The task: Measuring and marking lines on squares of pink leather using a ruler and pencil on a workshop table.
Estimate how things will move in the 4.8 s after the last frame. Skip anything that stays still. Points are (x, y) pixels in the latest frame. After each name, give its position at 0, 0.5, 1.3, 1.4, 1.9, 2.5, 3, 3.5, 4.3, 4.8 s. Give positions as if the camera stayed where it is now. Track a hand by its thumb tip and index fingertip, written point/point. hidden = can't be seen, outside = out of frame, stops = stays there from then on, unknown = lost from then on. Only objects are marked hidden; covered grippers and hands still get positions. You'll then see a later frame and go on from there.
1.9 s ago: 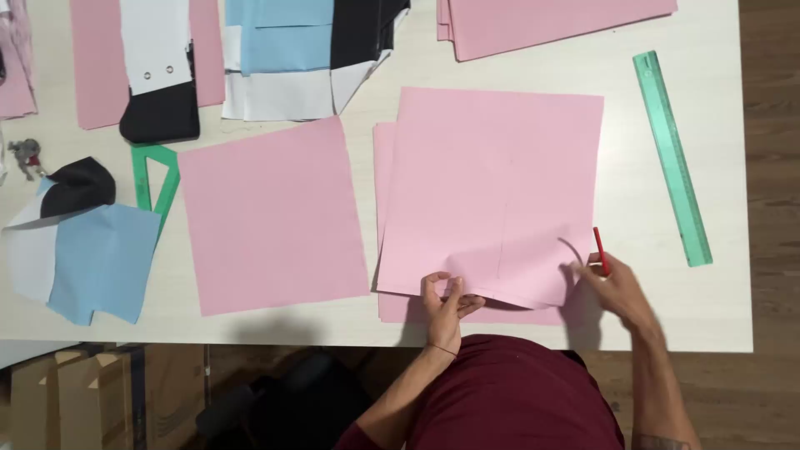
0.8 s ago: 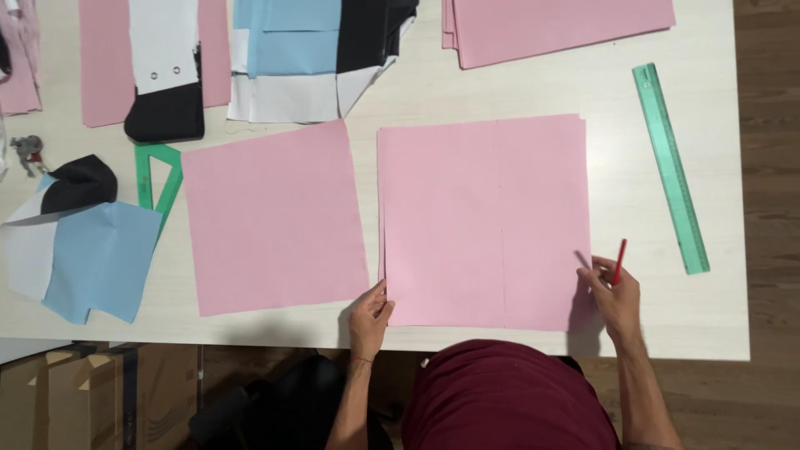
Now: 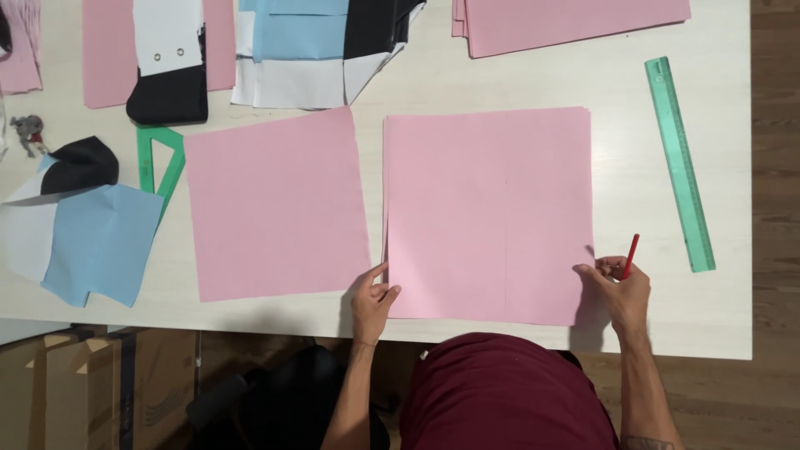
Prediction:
red pencil: (630, 256) (679, 283) (615, 292) (619, 289) (620, 270) (663, 256) (668, 252) (695, 268) (645, 254) (616, 261)
pink leather square: (489, 215) (550, 231) (495, 239) (496, 235) (491, 224) (470, 216) (307, 14) (329, 52) (308, 51) (308, 51)
thin stack of pink leather squares: hidden (422, 217) hidden hidden hidden (489, 226) stops
pink leather square: (278, 206) (278, 206) (278, 206) (278, 206) (278, 206) (278, 206) (278, 206) (278, 206) (264, 221) (268, 233)
left hand: (397, 290)/(384, 263) (392, 279)/(390, 269) (405, 284)/(398, 263) (404, 285)/(395, 262) (399, 271)/(397, 282) (391, 220)/(387, 232) (198, 28)/(214, 44) (249, 67)/(245, 69) (361, 257)/(323, 225) (332, 267)/(324, 248)
right hand: (582, 267)/(598, 261) (654, 289)/(648, 284) (590, 303)/(581, 310) (591, 300)/(582, 299) (591, 279)/(592, 279) (633, 253)/(624, 270) (638, 247)/(629, 263) (695, 247)/(684, 253) (633, 237)/(613, 253) (606, 247)/(595, 254)

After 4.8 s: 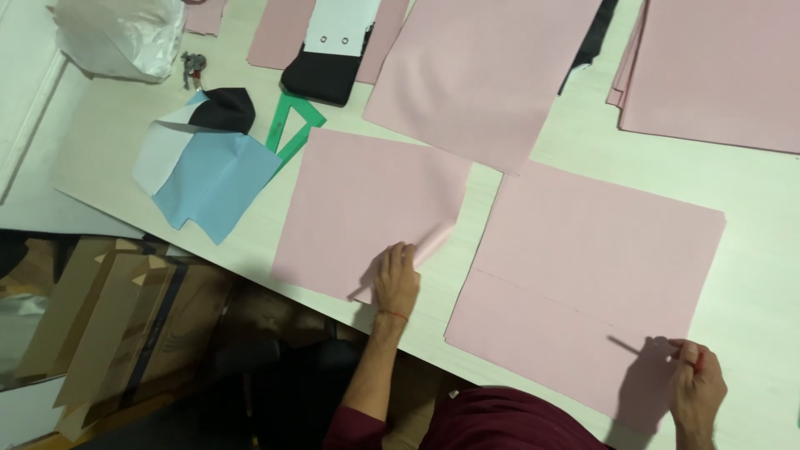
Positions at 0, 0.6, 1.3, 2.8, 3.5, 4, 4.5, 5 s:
red pencil: (695, 363) (681, 367) (675, 369) (742, 351) (758, 359) stops
thin stack of pink leather squares: (588, 294) (588, 294) (592, 289) (609, 306) (597, 305) (618, 298) stops
pink leather square: (371, 216) (368, 247) (368, 236) stops
left hand: (408, 267)/(409, 247) (473, 332)/(454, 291) (490, 311)/(481, 280) (493, 324)/(479, 291) (480, 312)/(476, 291) (488, 314)/(479, 288) (511, 319)/(497, 286) (495, 294)/(492, 285)
right hand: (690, 346)/(673, 348) (654, 372)/(687, 381) (642, 372)/(682, 380) (730, 369)/(740, 362) (748, 364)/(764, 356) (743, 362)/(751, 355) (673, 337)/(677, 327) (616, 312)/(624, 296)

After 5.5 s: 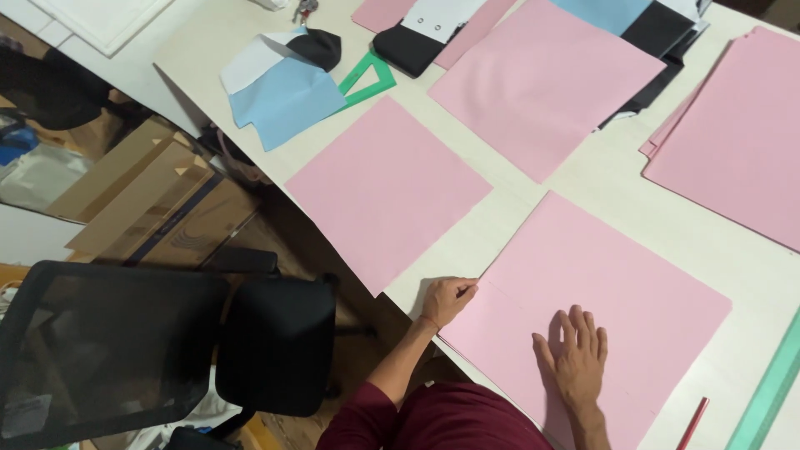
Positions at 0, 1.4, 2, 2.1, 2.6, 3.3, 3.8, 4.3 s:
thin stack of pink leather squares: (581, 325) (581, 325) (581, 325) (581, 325) (587, 318) (570, 318) (567, 316) (556, 321)
left hand: (473, 290)/(475, 282) (475, 303)/(470, 283) (483, 314)/(493, 282) (511, 362)/(526, 322) (537, 387)/(544, 382) (533, 382)/(523, 372) (528, 395)/(522, 384) (494, 322)/(492, 285)
right hand: (535, 340)/(562, 313) (725, 425)/(745, 427) (625, 421)/(659, 419) (627, 425)/(660, 423) outside/(685, 447) outside/(640, 446) outside/(658, 445) (646, 439)/(662, 429)

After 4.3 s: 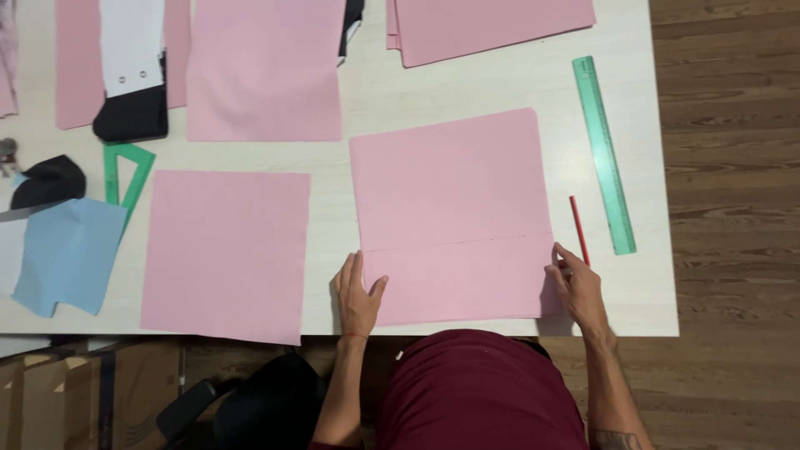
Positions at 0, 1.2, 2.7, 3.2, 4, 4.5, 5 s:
red pencil: (580, 231) (580, 231) (580, 231) (574, 230) (594, 222) (592, 223) (602, 219)
green straight ruler: (604, 155) (592, 152) (438, 240) (444, 240) (438, 232) (441, 234) (457, 230)
left hand: (386, 280)/(361, 254) (361, 275)/(348, 251) (352, 276)/(341, 256) (437, 294)/(428, 250) (434, 288)/(423, 245) (438, 285)/(426, 244) (417, 270)/(393, 239)
right hand: (548, 265)/(555, 246) (598, 232)/(628, 208) (546, 230)/(552, 217) (573, 252)/(584, 247) (593, 230)/(581, 235) (546, 230)/(570, 234) (552, 225)/(582, 228)

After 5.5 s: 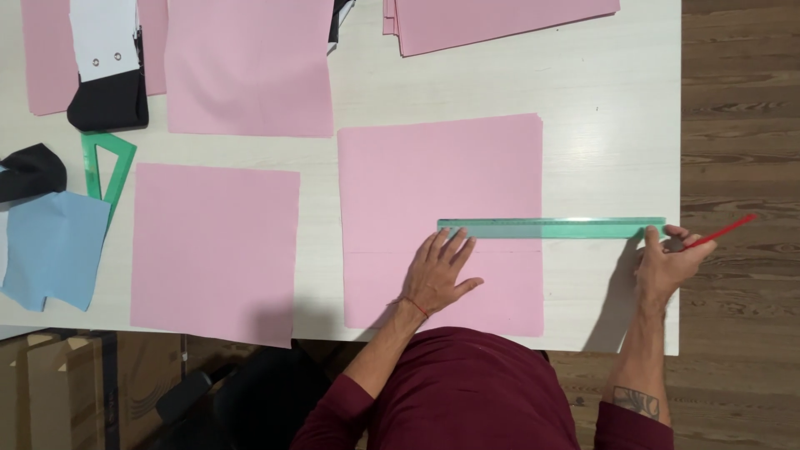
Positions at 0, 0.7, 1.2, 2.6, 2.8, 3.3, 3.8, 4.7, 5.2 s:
red pencil: (715, 234) (737, 238) (734, 235) (724, 237) (709, 246) (649, 202) (499, 115) (508, 101) (506, 99)
green straight ruler: (551, 229) (569, 230) (568, 229) (564, 231) (565, 232) (498, 209) (383, 139) (387, 131) (388, 131)
left hand: (482, 280)/(470, 238) (489, 285)/(483, 242) (491, 282)/(482, 240) (488, 283)/(477, 240) (484, 284)/(475, 241) (376, 202)/(362, 187) (289, 138)/(249, 120) (295, 131)/(265, 117) (297, 133)/(268, 117)
right hand: (654, 224)/(688, 229) (670, 222)/(707, 235) (668, 221)/(704, 234) (664, 224)/(699, 236) (663, 227)/(697, 231) (592, 217)/(619, 208) (455, 136)/(487, 136) (468, 131)/(496, 123) (466, 132)/(494, 123)

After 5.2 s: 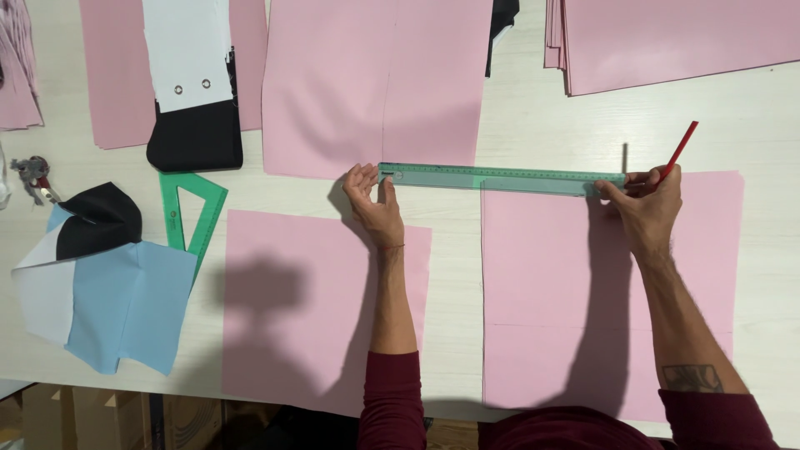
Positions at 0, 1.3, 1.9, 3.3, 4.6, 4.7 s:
red pencil: (675, 155) outside outside (731, 332) outside outside
green straight ruler: (502, 179) (727, 366) (737, 377) (707, 360) (794, 311) (795, 308)
thin stack of pink leather squares: (609, 294) (609, 294) (609, 294) (576, 263) outside outside
left hand: (390, 180)/(360, 165) (621, 391)/(621, 374) (620, 390)/(618, 382) (501, 317)/(460, 300) outside outside
right hand: (602, 184)/(647, 178) outside outside (696, 369)/(724, 333) (794, 314)/outside (791, 314)/outside

